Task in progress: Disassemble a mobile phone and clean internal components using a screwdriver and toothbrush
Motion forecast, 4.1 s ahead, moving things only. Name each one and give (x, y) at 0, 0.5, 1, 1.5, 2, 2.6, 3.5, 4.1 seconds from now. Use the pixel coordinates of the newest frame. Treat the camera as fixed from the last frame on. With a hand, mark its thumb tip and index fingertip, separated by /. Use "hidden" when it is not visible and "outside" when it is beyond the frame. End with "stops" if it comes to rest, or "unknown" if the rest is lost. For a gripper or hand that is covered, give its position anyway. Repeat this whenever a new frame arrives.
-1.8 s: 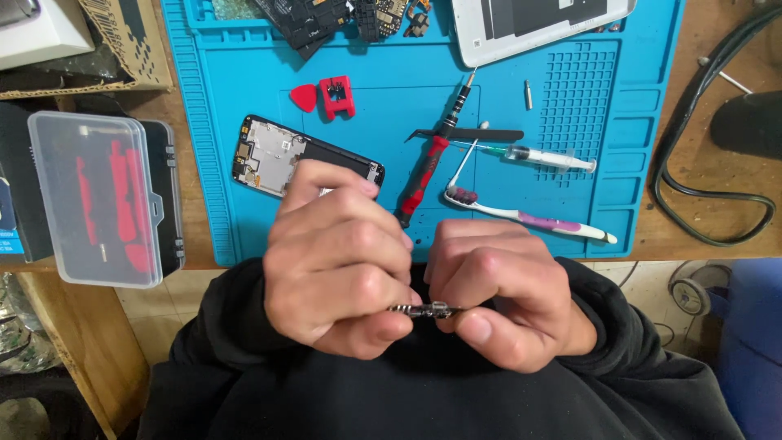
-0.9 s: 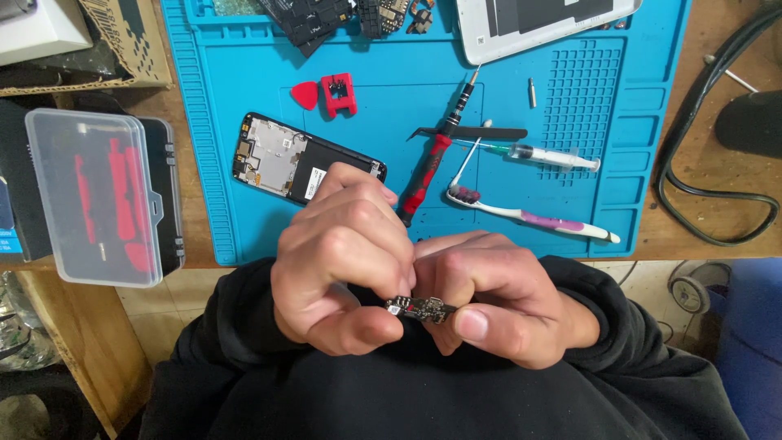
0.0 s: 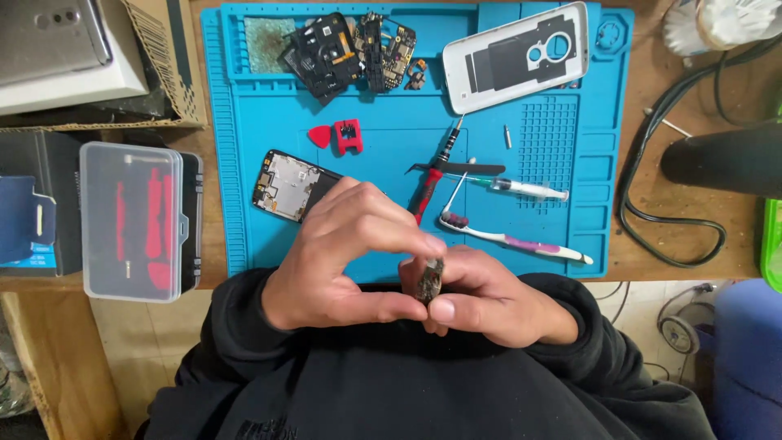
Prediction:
small black circuit board: (431, 280) (423, 256) (378, 232) (403, 230) (403, 231) (438, 247) (365, 210) (332, 260)
purple and white toothbrush: (516, 242) (516, 242) (516, 242) (507, 241) (522, 229) (552, 196) (497, 181) (501, 147)
red and black screwdriver: (434, 177) (434, 177) (434, 177) (434, 177) (434, 177) (427, 181) (332, 159) (350, 231)
black curved tweezers: (459, 167) (459, 167) (459, 167) (459, 167) (459, 167) (459, 167) (448, 175) (450, 143)
clear syringe with green needle hub: (525, 188) (525, 188) (525, 188) (525, 188) (525, 188) (524, 196) (481, 150) hidden
left hand: (424, 307)/(434, 242) (429, 292)/(422, 224) (398, 264)/(363, 201) (420, 263)/(388, 205) (422, 265)/(392, 206) (453, 269)/(434, 229) (394, 222)/(345, 194) (375, 263)/(299, 254)
right hand: (434, 305)/(435, 326) (427, 264)/(440, 270) (481, 227)/(484, 219) (478, 245)/(506, 238) (493, 229)/(518, 219) (519, 204)/(546, 194) (472, 181)/(498, 179) (478, 140)/(501, 145)

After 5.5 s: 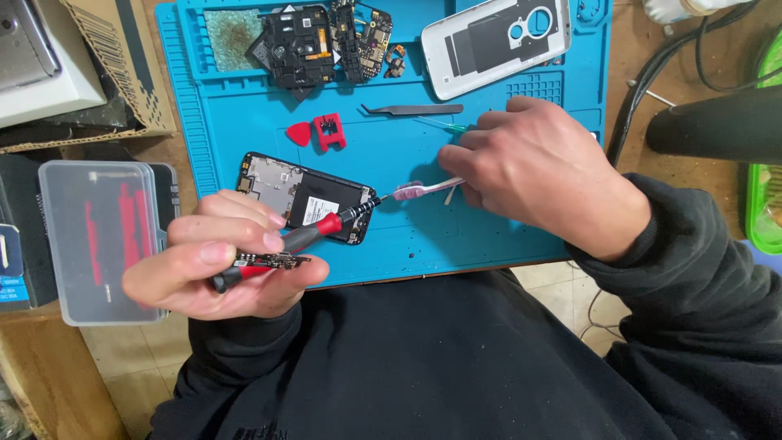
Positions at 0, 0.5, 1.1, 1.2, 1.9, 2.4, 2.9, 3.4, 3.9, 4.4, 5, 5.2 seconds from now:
small black circuit board: (270, 260) (263, 259) (268, 259) (271, 259) (275, 251) (275, 251) (273, 254) (275, 255) (273, 257) (273, 257) (285, 252) (299, 256)
purple and white toothbrush: (462, 181) (472, 177) (539, 86) (550, 66) (534, 124) (539, 129) (522, 117) (514, 122) (525, 105) (523, 78) (493, 158) (449, 194)
red and black screwdriver: (318, 230) (313, 230) (317, 229) (318, 229) (322, 223) (322, 224) (319, 225) (316, 228) (318, 229) (317, 229) (327, 225) (334, 230)
clear syringe with green needle hub: (466, 130) (466, 130) (466, 130) (466, 130) (484, 139) (487, 117) hidden hidden hidden (500, 54) (503, 65) (503, 65)
left hand: (325, 275)/(217, 256) (318, 276)/(209, 251) (322, 280)/(217, 247) (323, 280)/(222, 246) (327, 267)/(224, 246) (325, 270)/(223, 247) (324, 269)/(221, 249) (324, 271)/(222, 248) (323, 273)/(219, 252) (323, 274)/(222, 252) (335, 270)/(238, 244) (347, 274)/(252, 245)
right hand: (469, 168)/(478, 172) (481, 171)/(490, 174) (535, 98)/(536, 80) (543, 67)/(543, 49) (492, 142)/(527, 117) (522, 139)/(530, 114) (502, 123)/(520, 105) (509, 124)/(519, 113) (509, 110)/(523, 96) (512, 79)/(522, 43) (458, 167)/(443, 142) (418, 211)/(406, 177)

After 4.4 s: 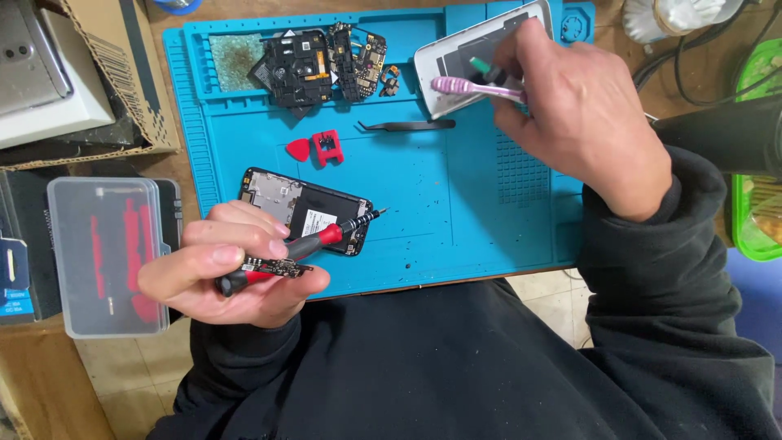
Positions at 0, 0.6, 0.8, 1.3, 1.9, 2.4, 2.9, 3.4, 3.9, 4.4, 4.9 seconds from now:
small black circuit board: (276, 266) (288, 261) (301, 265) (307, 254) (317, 198) (372, 161) stops
purple and white toothbrush: (513, 94) (486, 170) (445, 205) (466, 217) (598, 183) (578, 190) (543, 195) (499, 221) (490, 242) (522, 205) (514, 203)
red and black screwdriver: (319, 240) (328, 235) (335, 240) (340, 239) (462, 130) (441, 139) (413, 159) (380, 220) (344, 217) (381, 254) (401, 274)
left hand: (324, 283)/(228, 262) (336, 278)/(243, 254) (347, 283)/(257, 255) (340, 283)/(259, 237) (341, 224)/(301, 175) (393, 174)/(370, 138) (388, 184)/(315, 121) (386, 193)/(385, 198) (369, 223)/(356, 203) (405, 259)/(398, 249) (397, 250)/(397, 265)
right hand: (503, 95)/(512, 62) (453, 179)/(438, 156) (416, 222)/(404, 189) (416, 239)/(431, 223) (514, 185)/(535, 184) (508, 188)/(521, 187) (486, 195)/(504, 193) (445, 227)/(455, 219) (493, 246)/(491, 241) (519, 208)/(515, 200) (507, 202)/(505, 197)

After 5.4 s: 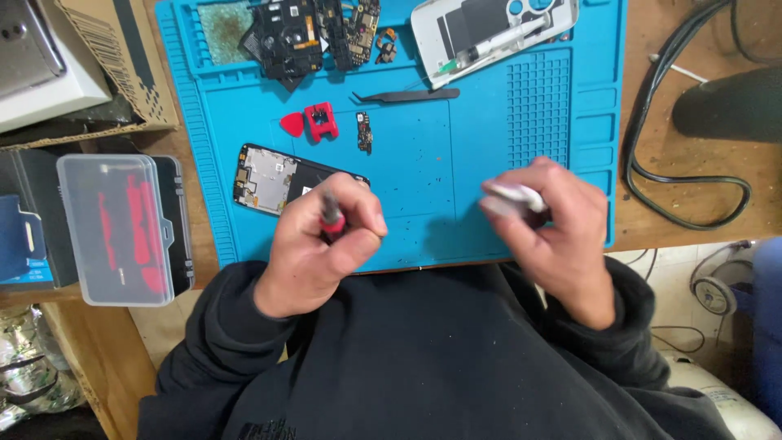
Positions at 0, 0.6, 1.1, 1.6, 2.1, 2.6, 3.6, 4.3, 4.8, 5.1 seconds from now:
purple and white toothbrush: (528, 199) (475, 246) (457, 242) (466, 205) (460, 114) (460, 60) (482, 252) (580, 223) (603, 241) (544, 256)
red and black screwdriver: (332, 224) (368, 203) (355, 209) (305, 217) (284, 207) (280, 214) (295, 200) stops
left hand: (379, 233)/(378, 229) (393, 216)/(403, 222) (402, 229)/(404, 222) (366, 223)/(360, 210) (336, 211)/(337, 201) (336, 214)/(331, 208) (354, 197)/(317, 209) (354, 192)/(319, 201) stops
right hand: (489, 200)/(497, 193) (407, 230)/(414, 217) (418, 227)/(428, 219) (437, 183)/(444, 183) (448, 121)/(444, 95) (428, 61)/(437, 40) (495, 260)/(492, 253) (574, 238)/(588, 237) (609, 252)/(627, 254) (560, 265)/(566, 261)

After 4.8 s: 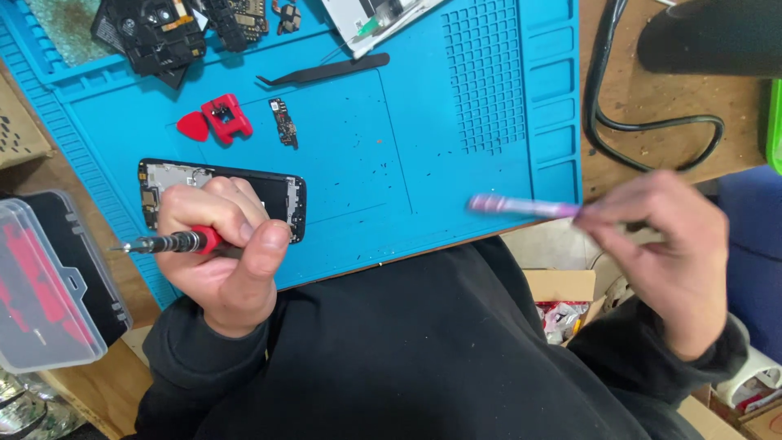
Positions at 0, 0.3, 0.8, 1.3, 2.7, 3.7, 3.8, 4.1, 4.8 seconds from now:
purple and white toothbrush: (572, 213) (512, 241) (435, 252) (460, 185) (412, 167) (510, 148) (528, 147) (501, 186) (571, 147)
red and black screwdriver: (207, 241) (201, 242) (204, 247) (195, 249) (178, 255) (178, 256) (175, 253) stops
left hand: (279, 221)/(238, 234) (273, 222)/(236, 238) (277, 230)/(239, 245) (265, 233)/(228, 248) (250, 240)/(217, 254) (254, 238)/(216, 252) (251, 236)/(215, 250) (250, 233)/(216, 247) (252, 227)/(216, 243)
right hand: (579, 224)/(598, 225) (529, 250)/(534, 244) (454, 267)/(454, 257) (459, 201)/(473, 210) (429, 182)/(425, 163) (507, 177)/(513, 170) (526, 173)/(535, 162) (512, 193)/(523, 189) (563, 169)/(576, 177)

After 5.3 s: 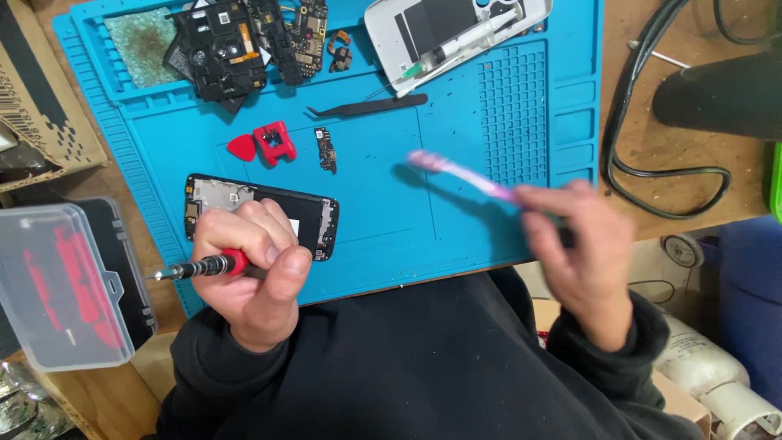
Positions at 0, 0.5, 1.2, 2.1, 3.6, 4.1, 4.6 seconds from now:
purple and white toothbrush: (507, 196) (443, 211) (453, 258) (529, 257) (492, 211) (491, 245) (541, 202)
red and black screwdriver: (235, 262) (229, 263) (220, 271) (229, 267) (219, 268) stops
right hand: (536, 207)/(532, 190) (474, 227)/(467, 210) (474, 275)/(471, 260) (564, 281)/(561, 259) (525, 235)/(520, 218) (522, 265)/(514, 245) (555, 243)/(551, 229)

